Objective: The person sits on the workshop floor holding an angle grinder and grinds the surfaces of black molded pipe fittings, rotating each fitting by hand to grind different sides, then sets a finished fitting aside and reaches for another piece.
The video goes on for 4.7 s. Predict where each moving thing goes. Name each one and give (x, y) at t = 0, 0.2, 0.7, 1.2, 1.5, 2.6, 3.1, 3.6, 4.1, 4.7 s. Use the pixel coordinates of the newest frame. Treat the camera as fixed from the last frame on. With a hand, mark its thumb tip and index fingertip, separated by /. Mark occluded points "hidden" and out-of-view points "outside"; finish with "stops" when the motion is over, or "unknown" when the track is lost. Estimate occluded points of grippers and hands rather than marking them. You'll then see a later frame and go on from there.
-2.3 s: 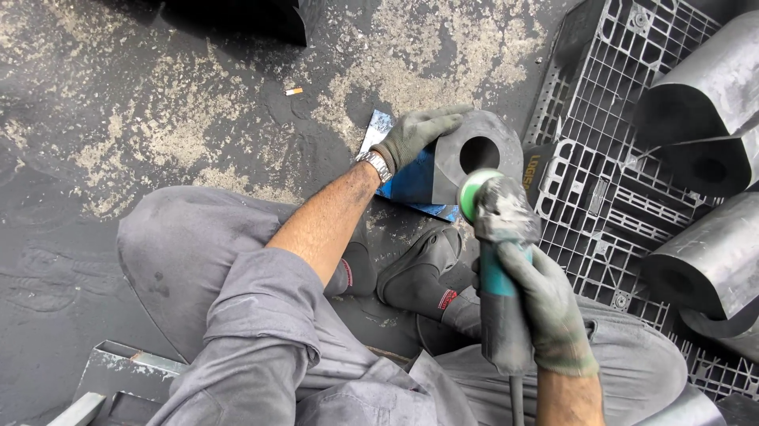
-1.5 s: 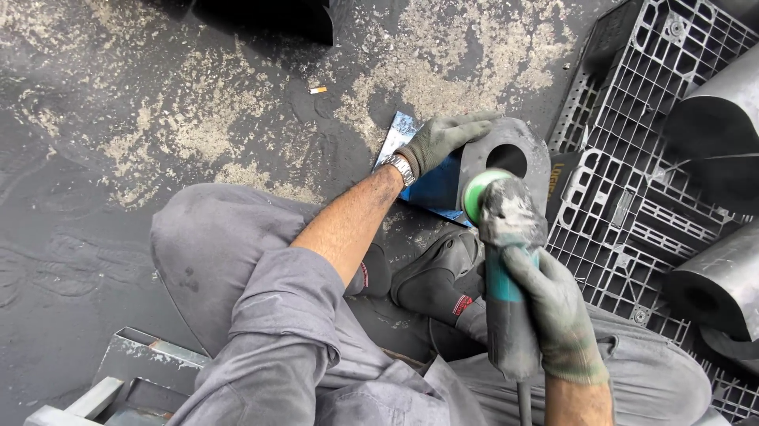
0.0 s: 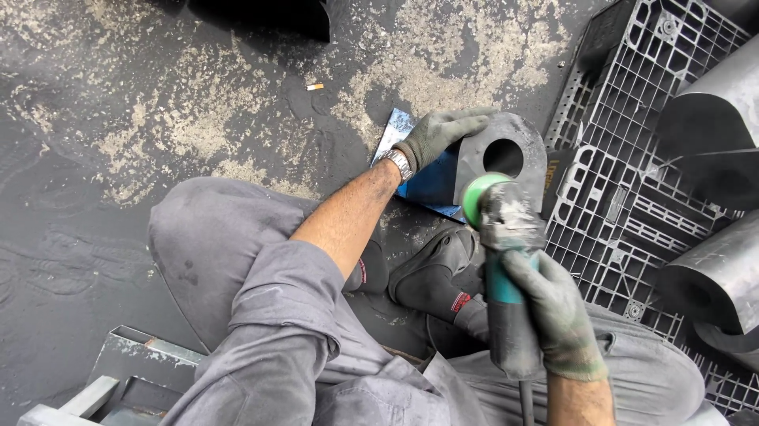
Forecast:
teal angle grinder with green disc: (511, 269) (516, 275) (527, 284) (537, 280) (522, 271) (546, 266) (596, 280) (543, 284) (501, 266) (514, 287)
left hand: (479, 124)/(492, 114) (480, 124)/(493, 113) (480, 123)/(492, 117) (477, 122)/(491, 112) (480, 123)/(492, 113) (476, 123)/(491, 114) (483, 125)/(493, 116) (475, 151)/(476, 102) (483, 150)/(486, 104) (485, 149)/(483, 106)
right hand: (516, 256)/(498, 257) (519, 259)/(501, 260) (531, 265)/(511, 270) (543, 259)/(522, 261) (525, 253)/(508, 256) (557, 244)/(534, 250) (624, 277)/(584, 256) (552, 292)/(531, 272) (507, 275)/(492, 260) (519, 292)/(500, 276)

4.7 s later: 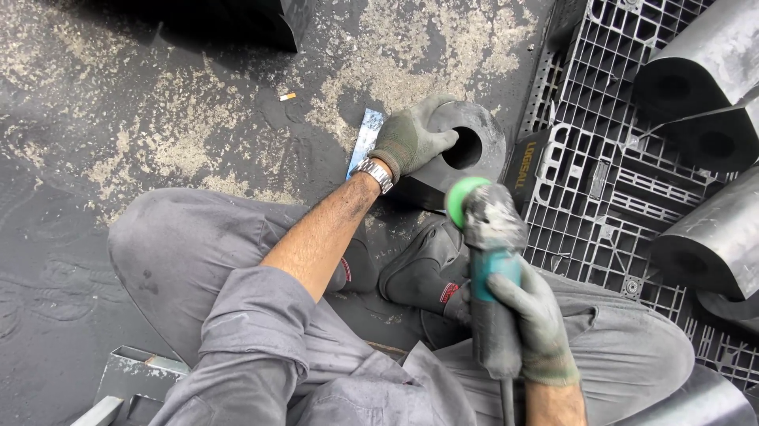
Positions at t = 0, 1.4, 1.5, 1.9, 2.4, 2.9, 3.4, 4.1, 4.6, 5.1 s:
teal angle grinder with green disc: (492, 272) (493, 273) (512, 273) (495, 282) (482, 265) (481, 258) (506, 267) (507, 296) (459, 280) (458, 267)
black D-shaped molded fitting: (453, 156) (448, 169) (448, 169) (450, 170) (449, 170) (447, 166) (456, 164) (439, 173) (437, 172) (444, 169)
left hand: (454, 140)/(449, 98) (470, 121)/(471, 113) (471, 121)/(471, 115) (472, 120)/(470, 115) (471, 111)/(465, 112) (464, 106)/(467, 113) (459, 98)/(457, 112) (440, 174)/(445, 106) (453, 143)/(451, 112) (452, 133)/(456, 114)
right hand: (495, 277)/(480, 263) (495, 281)/(483, 269) (509, 279)/(495, 264) (493, 288)/(482, 272) (481, 269)/(468, 252) (480, 260)/(465, 247) (509, 267)/(493, 250) (510, 296)/(494, 283) (462, 283)/(452, 273) (457, 270)/(449, 261)

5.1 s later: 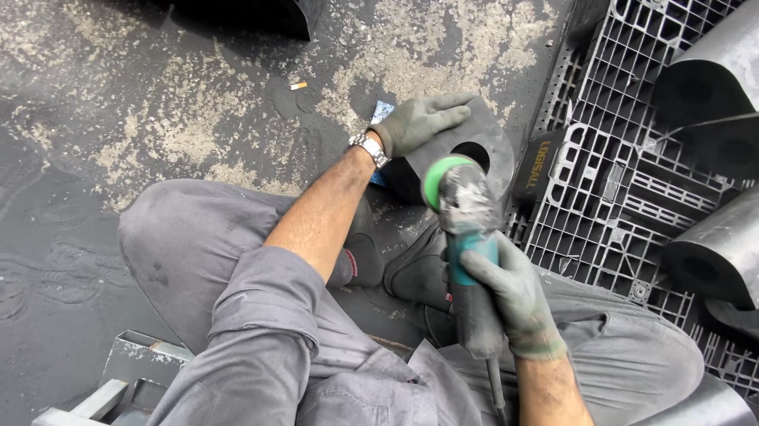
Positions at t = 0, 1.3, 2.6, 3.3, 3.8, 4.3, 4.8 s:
teal angle grinder with green disc: (471, 252) (533, 260) (530, 255) (503, 202) (569, 278) (536, 261) (503, 269)
left hand: (467, 116)/(471, 98) (464, 117)/(471, 99) (465, 117)/(471, 100) (461, 112)/(470, 99) (470, 140)/(436, 105) (478, 112)/(471, 117) (479, 115)/(472, 116)
right hand: (470, 255)/(461, 246) (535, 259)/(515, 250) (537, 243)/(514, 237) (512, 197)/(493, 194) (603, 274)/(558, 250) (544, 247)/(518, 250) (502, 256)/(489, 255)

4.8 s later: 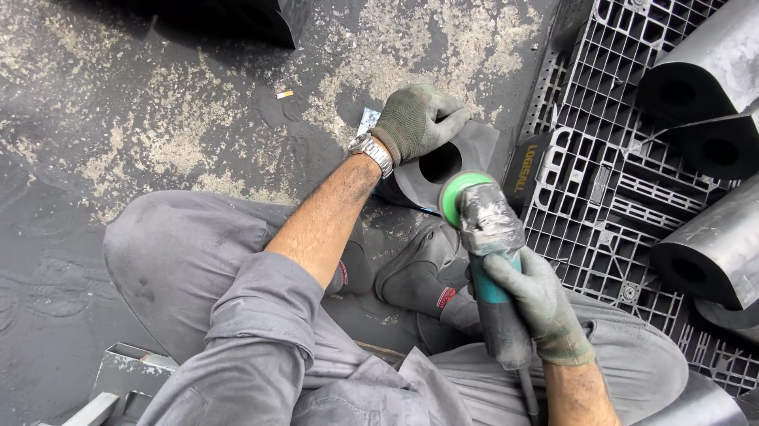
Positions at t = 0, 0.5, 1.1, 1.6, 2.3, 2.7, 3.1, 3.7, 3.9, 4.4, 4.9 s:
teal angle grinder with green disc: (495, 269) (493, 265) (474, 261) (484, 263) (504, 274) (484, 259) (457, 232) (548, 283) (571, 281) (542, 297) (529, 306)
left hand: (468, 115)/(461, 116) (467, 112)/(461, 111) (474, 125)/(455, 115) (475, 118)/(453, 112) (480, 117)/(452, 118) (469, 113)/(456, 114) (470, 106)/(460, 109) (480, 135)/(474, 96) (496, 255)/(508, 220) (513, 137)/(484, 132) (462, 105)/(437, 120)
right hand: (493, 256)/(481, 254) (492, 252)/(481, 248) (472, 250)/(463, 249) (482, 253)/(473, 250) (503, 260)/(491, 261) (481, 244)/(472, 248) (452, 219)/(445, 225) (575, 272)/(540, 263) (605, 275)/(560, 262) (573, 285)/(533, 275) (551, 298)/(511, 281)

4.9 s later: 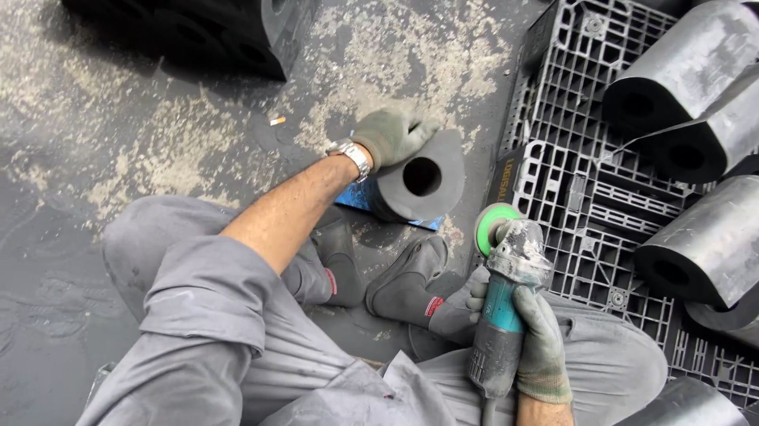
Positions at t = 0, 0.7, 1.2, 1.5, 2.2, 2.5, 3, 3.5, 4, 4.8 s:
teal angle grinder with green disc: (505, 298) (445, 275) (449, 268) (467, 275) (447, 262) (461, 262) (448, 251) (477, 289) stops
left hand: (435, 121)/(416, 136) (432, 129)/(426, 134) (434, 127)/(427, 131) (432, 124)/(429, 131) (431, 128)/(428, 137) (432, 128)/(428, 133) stops
right hand: (523, 288)/(489, 277) (445, 263)/(439, 267) (446, 257)/(442, 261) (463, 261)/(453, 266) (441, 253)/(437, 259) (461, 247)/(448, 255) (447, 234)/(435, 240) (480, 272)/(465, 274) stops

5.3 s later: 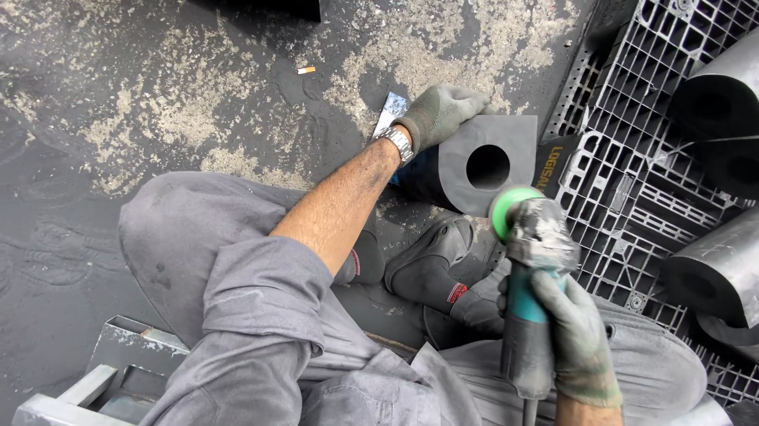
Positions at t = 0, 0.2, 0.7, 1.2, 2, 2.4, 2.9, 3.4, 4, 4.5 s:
teal angle grinder with green disc: (531, 289) (504, 270) (502, 269) (504, 286) (595, 319) (578, 322) (570, 323) (572, 321) (564, 319) (554, 306)
black D-shaped molded fitting: (477, 164) (477, 165) (478, 163) (476, 164) (473, 167) (467, 166) (466, 170) (468, 156) (425, 136) (380, 143)
left hand: (484, 101)/(487, 112) (484, 101)/(486, 112) (485, 102)/(489, 112) (484, 98)/(487, 110) (525, 211)/(529, 154) (550, 122)/(535, 79) (500, 177)/(471, 160) (497, 207)/(472, 174) (404, 139)/(383, 109) (344, 102)/(315, 121)
right hand: (537, 272)/(514, 265) (509, 258)/(493, 258) (507, 262)/(491, 261) (509, 277)/(495, 270) (630, 313)/(589, 293) (616, 314)/(579, 295) (601, 311)/(564, 295) (598, 307)/(561, 298) (584, 303)/(550, 299) (571, 294)/(542, 293)

